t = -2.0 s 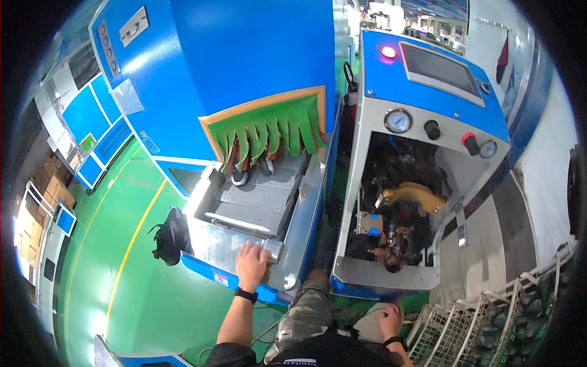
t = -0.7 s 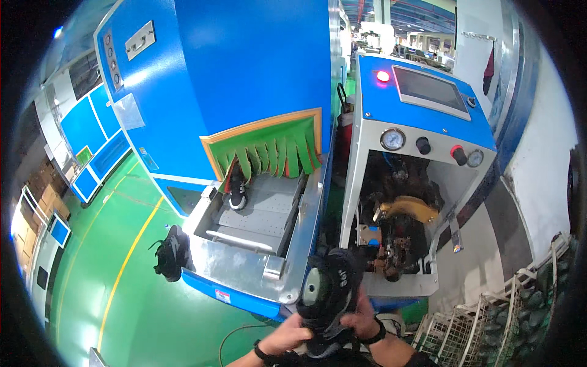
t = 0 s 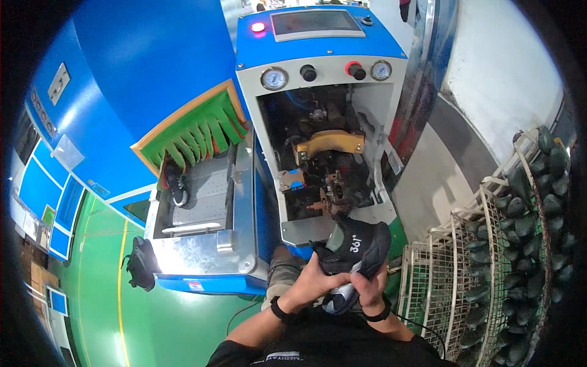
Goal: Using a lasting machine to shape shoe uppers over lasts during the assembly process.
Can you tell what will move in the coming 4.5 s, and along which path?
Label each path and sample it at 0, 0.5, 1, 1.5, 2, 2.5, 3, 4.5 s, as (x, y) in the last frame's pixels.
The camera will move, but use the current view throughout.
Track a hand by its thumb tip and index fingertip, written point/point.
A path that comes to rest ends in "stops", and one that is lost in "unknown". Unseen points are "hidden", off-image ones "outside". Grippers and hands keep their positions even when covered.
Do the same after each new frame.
black sneaker with white trim: (353, 260) (360, 246) (354, 177) (349, 170) (357, 174) (345, 279) (329, 287) (165, 253)
green shoe last: (336, 239) (336, 219) (332, 200) (329, 181) (326, 164) (332, 189) (431, 262) hidden
left hand: (349, 275)/(339, 247) (312, 260)/(318, 270) (327, 262)/(327, 265) (325, 268)/(323, 270) (343, 265)/(343, 265) (334, 273)/(344, 275) (316, 284)/(314, 278) (190, 197)/(174, 200)
right hand: (352, 274)/(374, 237) (377, 236)/(369, 206) (339, 176)/(341, 140) (338, 166)/(338, 133) (359, 196)/(358, 155) (355, 210)/(357, 201) (442, 282)/(428, 272) (374, 267)/(370, 267)

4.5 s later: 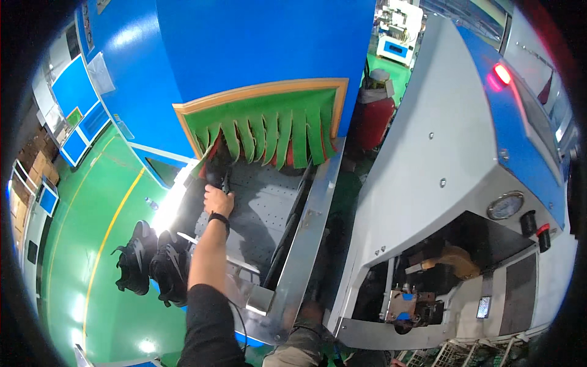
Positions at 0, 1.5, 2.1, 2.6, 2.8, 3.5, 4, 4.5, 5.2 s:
black sneaker with white trim: (171, 268) (171, 268) (171, 268) (171, 268) (171, 268) hidden hidden (170, 265) outside
black sneaker with white trim: (218, 172) (464, 325) (454, 308) (462, 351) outside outside outside (191, 263) outside
left hand: (231, 194)/(210, 189) (395, 349)/(391, 356) (394, 333)/(395, 342) outside/(404, 363) outside outside outside (200, 290)/(190, 280) unknown
right hand: (393, 364)/(389, 361) (462, 321)/(486, 279) (454, 297)/(479, 260) outside/(471, 351) outside outside outside (451, 365)/outside (340, 344)/(340, 348)

